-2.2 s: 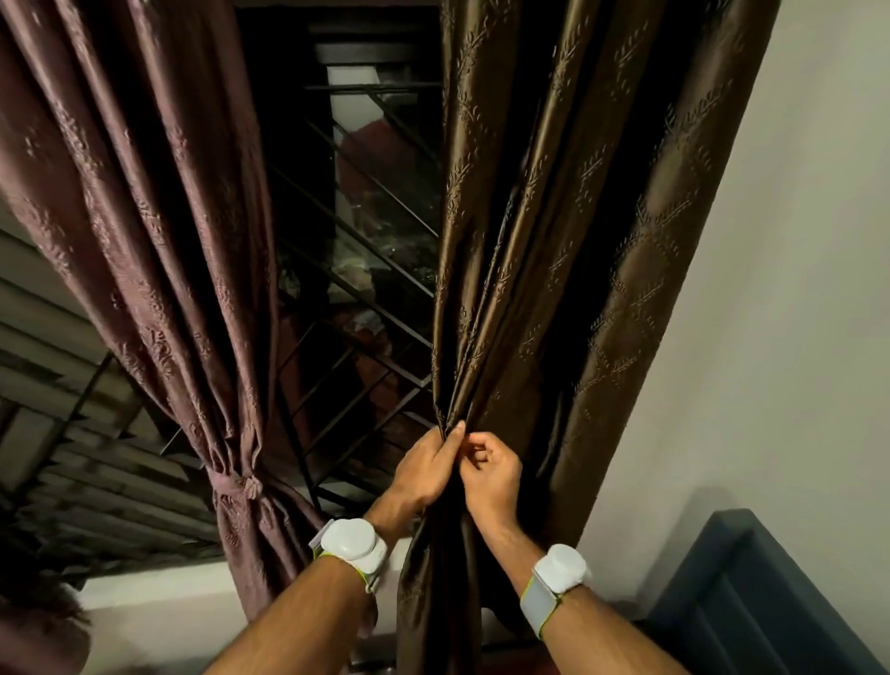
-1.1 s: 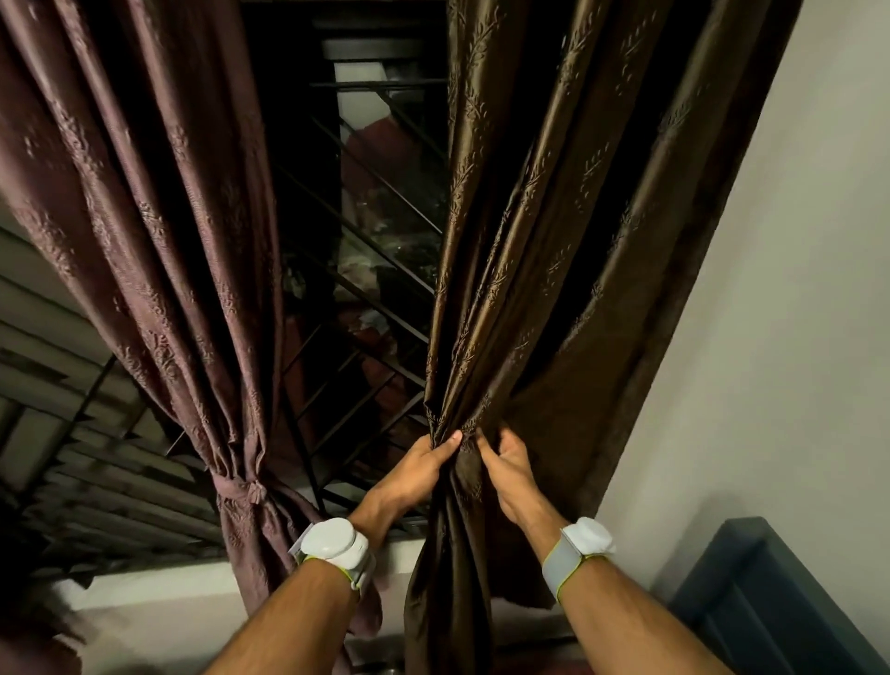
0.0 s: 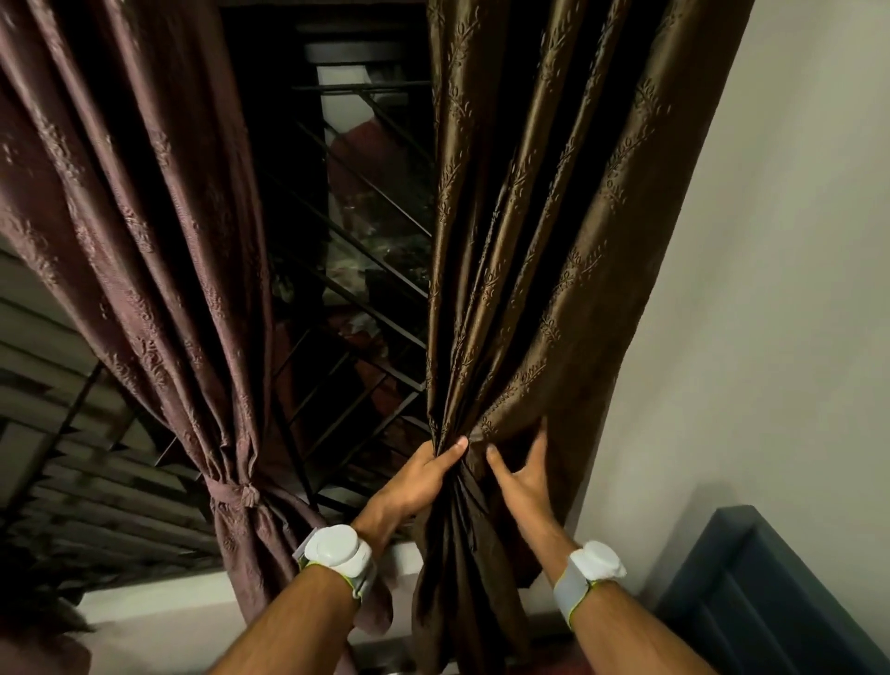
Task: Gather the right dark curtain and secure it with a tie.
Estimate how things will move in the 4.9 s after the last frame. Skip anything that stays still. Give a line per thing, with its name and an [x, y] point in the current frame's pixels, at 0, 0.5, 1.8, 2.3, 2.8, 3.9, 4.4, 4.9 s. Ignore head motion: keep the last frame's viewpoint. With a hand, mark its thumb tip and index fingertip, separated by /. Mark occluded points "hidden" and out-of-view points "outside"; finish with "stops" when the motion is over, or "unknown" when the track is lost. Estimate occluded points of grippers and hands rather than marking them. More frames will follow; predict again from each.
dark brown patterned curtain: [528, 271] [509, 281] [513, 291] [507, 286] [502, 288] [532, 292] [527, 294] [513, 294]
dark curtain tie with white tag: hidden hidden hidden hidden hidden [475, 490] [453, 478] [496, 466]
left hand: [463, 442]/[479, 444] [458, 430]/[455, 436] [497, 444]/[484, 443] [479, 441]/[491, 436] [471, 433]/[471, 435] [465, 510]/[463, 486] [445, 477]/[443, 467] [513, 449]/[512, 447]
right hand: [485, 448]/[528, 421] [471, 454]/[483, 465] [484, 467]/[482, 460] [497, 457]/[511, 439] [499, 450]/[499, 448] [513, 443]/[515, 448] [507, 450]/[509, 452] [495, 459]/[490, 452]

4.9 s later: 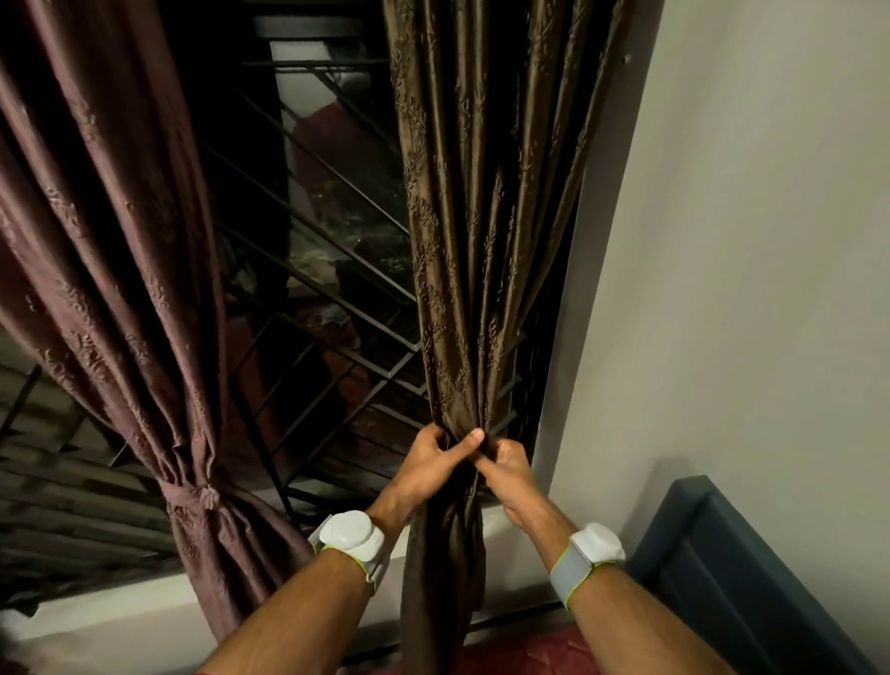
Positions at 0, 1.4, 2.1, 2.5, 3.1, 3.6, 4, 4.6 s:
dark brown patterned curtain: [476, 278] [454, 263] [489, 274] [497, 278] [505, 274] [495, 274] [496, 271] [500, 241]
dark curtain tie with white tag: [462, 448] [480, 446] [476, 451] [477, 455] [482, 454] [477, 452] [478, 449] [512, 415]
left hand: [477, 431]/[477, 429] [457, 401]/[450, 418] [451, 408]/[480, 424] [460, 428]/[480, 432] [470, 460]/[481, 440] [472, 457]/[467, 446] [468, 451]/[463, 445] [483, 280]/[445, 236]
right hand: [460, 442]/[456, 435] [478, 446]/[483, 439] [468, 469]/[478, 463] [475, 460]/[492, 458] [477, 455]/[496, 457] [476, 458]/[491, 428] [472, 452]/[490, 438] [497, 277]/[529, 239]

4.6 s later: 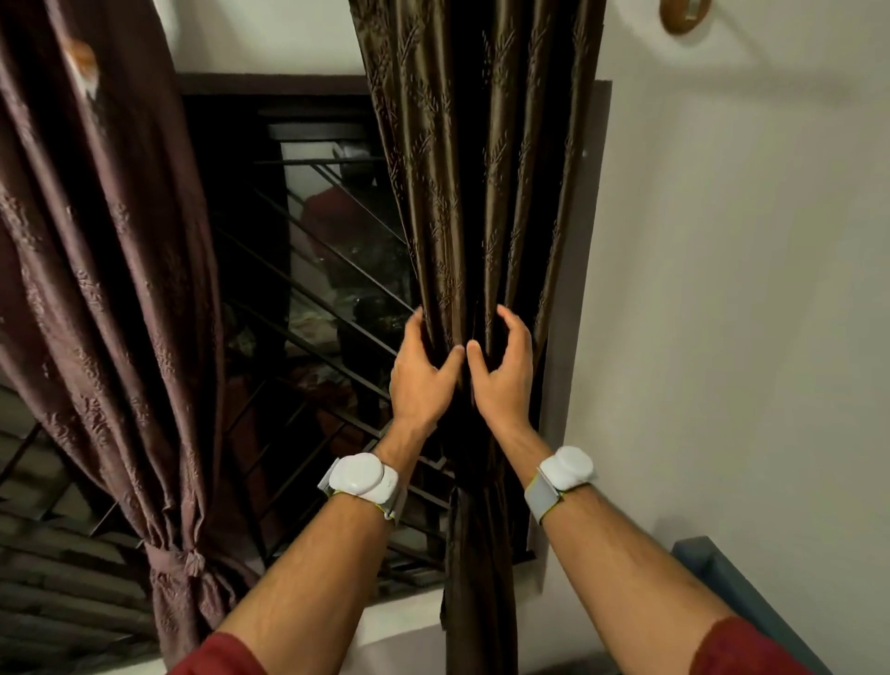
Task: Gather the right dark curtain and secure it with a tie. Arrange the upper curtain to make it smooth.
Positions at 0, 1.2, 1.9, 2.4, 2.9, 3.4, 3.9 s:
dark brown patterned curtain: [483, 306] [482, 273] [448, 265] [439, 257] [442, 254] [454, 244] [454, 244]
mauve patterned curtain: [111, 327] [111, 327] [111, 327] [111, 327] [111, 327] [111, 327] [23, 260]
left hand: [460, 345]/[425, 306] [507, 102]/[474, 26] [354, 71]/[270, 38] [291, 84]/[200, 39] [290, 147]/[231, 80] [50, 182]/[27, 161] outside
right hand: [472, 342]/[500, 308] [488, 142]/[526, 60] [548, 124]/[598, 78] [558, 142]/[620, 109] [450, 169]/[494, 106] [202, 208]/[212, 140] outside/[38, 101]

